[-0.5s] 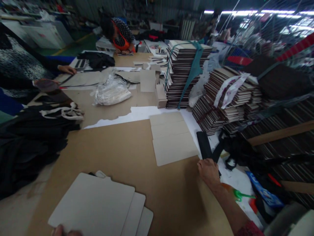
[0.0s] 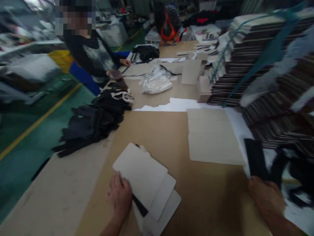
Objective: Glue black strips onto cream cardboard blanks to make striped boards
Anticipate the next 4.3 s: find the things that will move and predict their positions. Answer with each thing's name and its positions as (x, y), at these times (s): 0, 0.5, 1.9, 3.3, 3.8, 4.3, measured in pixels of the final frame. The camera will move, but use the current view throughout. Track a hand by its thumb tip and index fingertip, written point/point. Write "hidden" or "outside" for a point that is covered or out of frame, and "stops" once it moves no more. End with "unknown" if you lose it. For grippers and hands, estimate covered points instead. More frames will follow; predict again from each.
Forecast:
cream cardboard blank: (140, 174) (140, 174) (134, 177) (217, 169) (214, 168) (214, 168)
cream cardboard blank: (162, 196) (162, 196) (162, 196) (162, 196) (144, 184) (140, 189)

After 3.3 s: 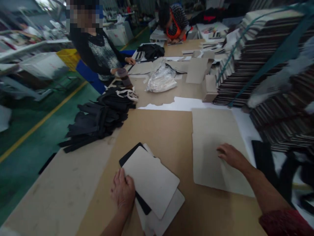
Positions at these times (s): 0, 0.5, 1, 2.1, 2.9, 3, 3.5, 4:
cream cardboard blank: (150, 181) (150, 182) (147, 185) (225, 197) (228, 199) stops
black-backed cream cardboard blank: (129, 159) (129, 159) (129, 159) (129, 159) (142, 178) stops
right hand: (220, 155)/(216, 152) (162, 170)/(162, 167) (161, 176)/(161, 180) (231, 178)/(225, 176) (161, 182)/(162, 175) (159, 178)/(160, 171) (152, 172)/(153, 170) (153, 169)/(154, 166)

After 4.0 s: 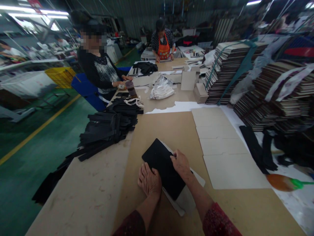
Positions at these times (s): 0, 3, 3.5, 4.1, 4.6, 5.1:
black-backed cream cardboard blank: (164, 168) (247, 193) (248, 192) (249, 196) stops
cream cardboard blank: hidden (181, 174) (181, 174) (179, 179) (175, 177) (246, 203)
left hand: (151, 170)/(146, 163) (219, 185)/(216, 182) (220, 195)/(210, 178) (175, 199)/(170, 183) (174, 199)/(170, 184) (176, 195)/(172, 179)
right hand: (172, 157)/(172, 155) (278, 199)/(275, 197) (278, 201)/(287, 197) (199, 180)/(198, 177) (189, 183)/(189, 179) (255, 233)/(243, 224)

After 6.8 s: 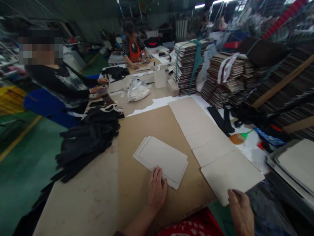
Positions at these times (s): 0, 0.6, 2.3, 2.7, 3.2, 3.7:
cream cardboard blank: (163, 159) (150, 165) (140, 131) (148, 112) (150, 111) (147, 109)
left hand: (163, 179)/(161, 169) (146, 184)/(143, 174) unknown
right hand: (227, 189)/(228, 191) (166, 167)/(170, 158) (149, 125)/(150, 128) (155, 114)/(156, 116) (157, 112)/(157, 114) (149, 137)/(149, 139)

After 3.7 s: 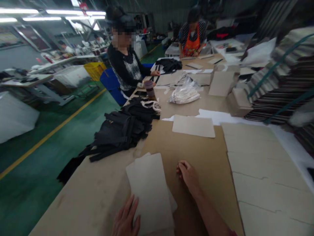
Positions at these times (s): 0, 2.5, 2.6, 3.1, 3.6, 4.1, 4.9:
cream cardboard blank: hidden (149, 205) (149, 205) (143, 216) (142, 214) (163, 194) (191, 156)
right hand: (181, 163)/(179, 164) (194, 151)/(192, 156) (186, 161)/(184, 165) (161, 182)/(162, 180) (162, 176)/(163, 172) (174, 171)/(170, 170) (188, 143)/(185, 141)

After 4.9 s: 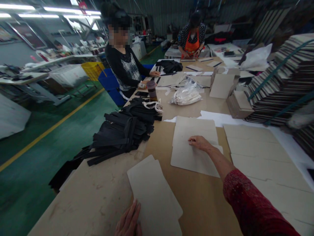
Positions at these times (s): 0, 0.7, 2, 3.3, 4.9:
cream cardboard blank: (156, 198) (155, 207) (199, 180) (197, 175) hidden
cream cardboard blank: (137, 168) (137, 168) (137, 168) (199, 208) hidden
left hand: (135, 221)/(139, 206) (137, 227)/(140, 207) (136, 222)/(140, 205) (135, 218)/(132, 204) outside
right hand: (191, 144)/(188, 143) (163, 182)/(163, 178) (193, 165)/(191, 159) (207, 220)/(207, 222) unknown

